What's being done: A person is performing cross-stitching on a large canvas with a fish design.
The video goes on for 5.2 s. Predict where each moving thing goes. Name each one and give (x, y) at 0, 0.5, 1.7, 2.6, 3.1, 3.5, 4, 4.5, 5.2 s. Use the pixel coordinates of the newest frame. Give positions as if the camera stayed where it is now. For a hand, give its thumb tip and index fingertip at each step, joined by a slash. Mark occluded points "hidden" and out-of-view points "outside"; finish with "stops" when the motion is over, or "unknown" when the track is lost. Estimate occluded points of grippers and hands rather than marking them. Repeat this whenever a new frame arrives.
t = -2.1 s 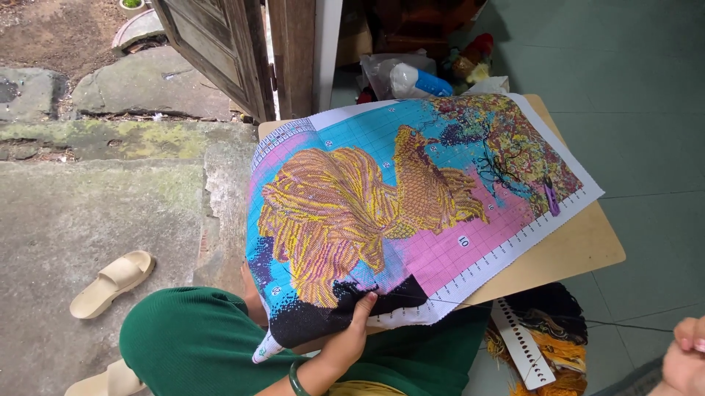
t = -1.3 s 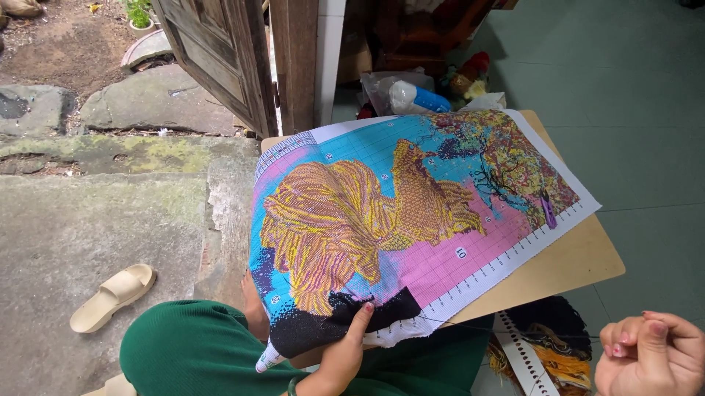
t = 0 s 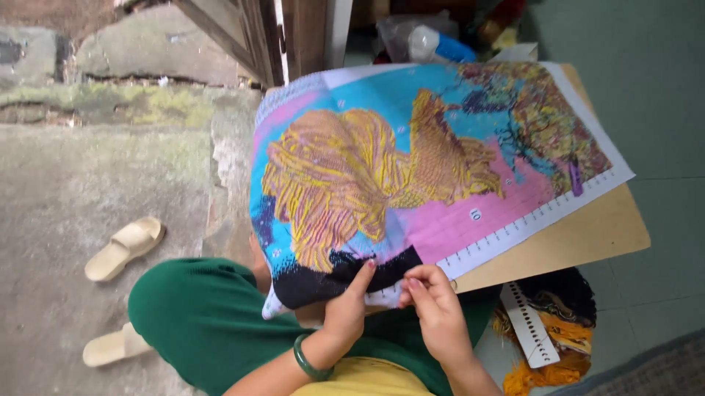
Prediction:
needle with black thread: (403, 282) (374, 280) (376, 270) (374, 271) (378, 258) (563, 284) (540, 277) (379, 264) (380, 262)
left hand: (376, 266)/(373, 279) (369, 263)/(368, 281) (366, 264)/(366, 264) (371, 261)/(371, 266) (370, 266)/(373, 266) (351, 298)/(363, 261) (351, 290)/(359, 258) (369, 266)/(366, 258) (371, 266)/(366, 258)
right hand: (414, 281)/(407, 278) (378, 278)/(376, 278) (378, 273)/(378, 272) (381, 272)/(379, 275) (384, 257)/(384, 248) (628, 262)/(635, 273) (569, 270)/(576, 265) (389, 269)/(383, 260) (390, 267)/(384, 260)

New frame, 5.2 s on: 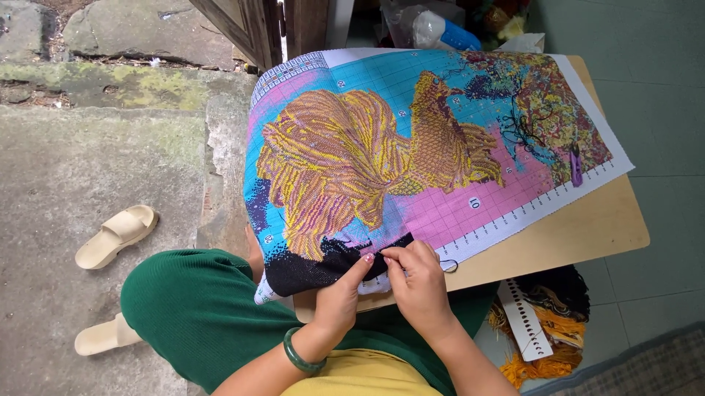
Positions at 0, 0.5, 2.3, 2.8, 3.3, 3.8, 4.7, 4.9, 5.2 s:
needle with black thread: (379, 253) (380, 255) (661, 300) (513, 280) (397, 304) (410, 306) (381, 288) (376, 288) (375, 286)
left hand: (370, 258)/(365, 249) (367, 253)/(365, 249) (345, 305)/(360, 270) (341, 290)/(333, 261) (347, 258)/(361, 250) (373, 253)/(387, 249) (372, 271)/(376, 276) (370, 268)/(378, 267) (367, 274)/(370, 278)
right hand: (390, 259)/(383, 251) (386, 256)/(384, 261) outside/(692, 317) (523, 273)/(526, 264) (407, 295)/(389, 276) (398, 322)/(398, 281) (387, 292)/(381, 290) (381, 292)/(377, 293) (381, 289)/(377, 291)

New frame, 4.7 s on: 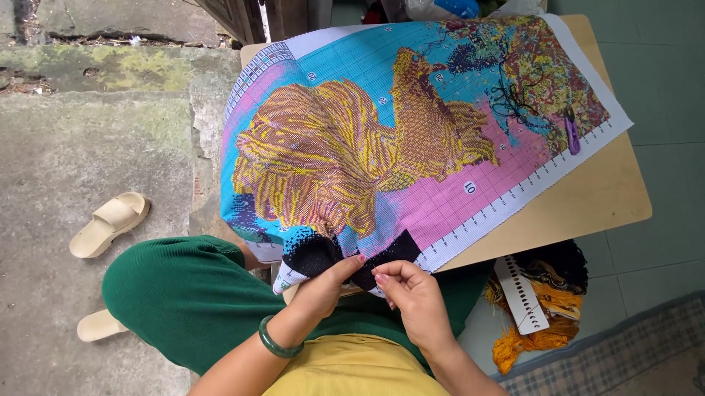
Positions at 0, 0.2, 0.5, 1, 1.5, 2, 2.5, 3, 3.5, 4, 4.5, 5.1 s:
needle with black thread: (372, 272) (367, 272) (367, 270) (368, 268) (371, 266) (373, 263) (375, 261) (373, 256) (447, 282) (666, 303) (657, 298) (605, 293)
left hand: (363, 255)/(367, 260) (361, 252)/(370, 251) (358, 258)/(361, 262) (356, 255)/(361, 262) (363, 256)/(369, 253) (367, 252)/(369, 252) (369, 249)/(370, 251) (370, 259)/(380, 248) (371, 259)/(366, 231) (370, 259)/(366, 234) (371, 258)/(367, 239) (372, 261)/(378, 253)
right hand: (379, 276)/(372, 274) (372, 276)/(369, 277) (373, 273)/(369, 275) (373, 270)/(370, 274) (374, 268)/(372, 272) (377, 264)/(376, 268) (380, 261)/(379, 266) (378, 254)/(384, 230) (489, 265)/(482, 265) outside outside/(697, 314) (658, 276)/(650, 282)

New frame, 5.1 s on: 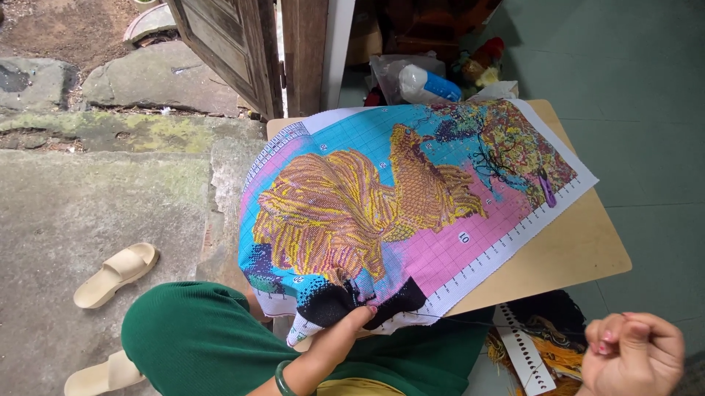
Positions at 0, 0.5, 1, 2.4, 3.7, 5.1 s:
needle with black thread: (590, 334) (438, 313) (373, 317) (377, 310) (372, 301) (623, 335)
left hand: (374, 305)/(380, 298) (364, 304)/(373, 294) (365, 300)/(372, 295) (370, 298)/(370, 299) (367, 300)/(377, 295) (358, 293)/(362, 306)
right hand: (634, 316)/(628, 323) (451, 308)/(447, 302) (378, 322)/(375, 320) (381, 310)/(380, 315) (378, 305)/(368, 284) (698, 319)/(675, 327)

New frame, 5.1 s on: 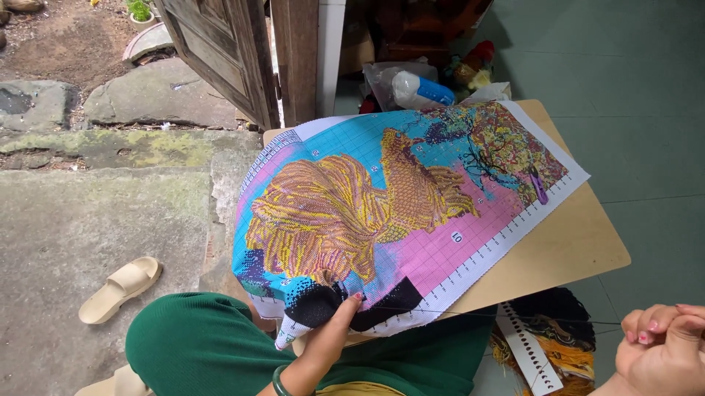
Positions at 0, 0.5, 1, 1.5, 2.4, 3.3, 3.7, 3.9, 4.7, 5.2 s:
needle with black thread: (624, 324) (611, 326) (544, 307) (545, 296) (537, 296) (398, 327) (373, 316) stops
right hand: (697, 304)/(675, 315) (669, 304)/(654, 315) (569, 282)/(561, 279) (560, 280)/(551, 280) (551, 279)/(540, 280) (405, 325)/(402, 325) (377, 318)/(374, 318) stops

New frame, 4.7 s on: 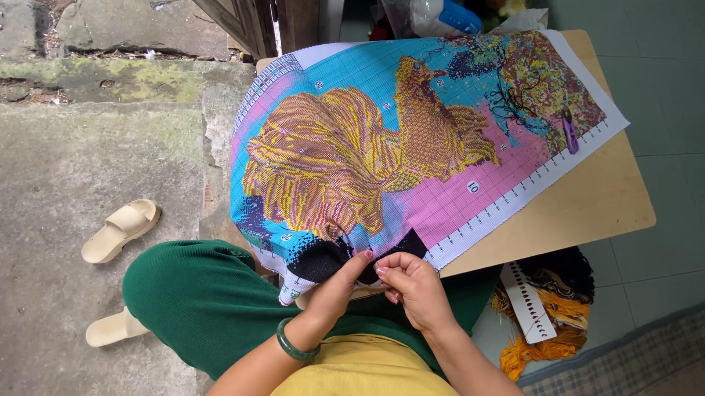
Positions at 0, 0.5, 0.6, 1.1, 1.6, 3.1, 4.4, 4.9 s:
left hand: (368, 252)/(370, 253) (368, 250)/(371, 254) (369, 251)/(372, 256) (368, 251)/(372, 252) (369, 251)/(372, 254) (369, 267)/(375, 257) (362, 249)/(369, 246) (364, 248)/(373, 246)
right hand: (377, 268)/(377, 270) (379, 269)/(378, 270) (379, 268)/(378, 270) (379, 266)/(378, 270) (382, 264)/(379, 270) (376, 257)/(372, 243) (386, 269)/(379, 262) (384, 267)/(378, 262)

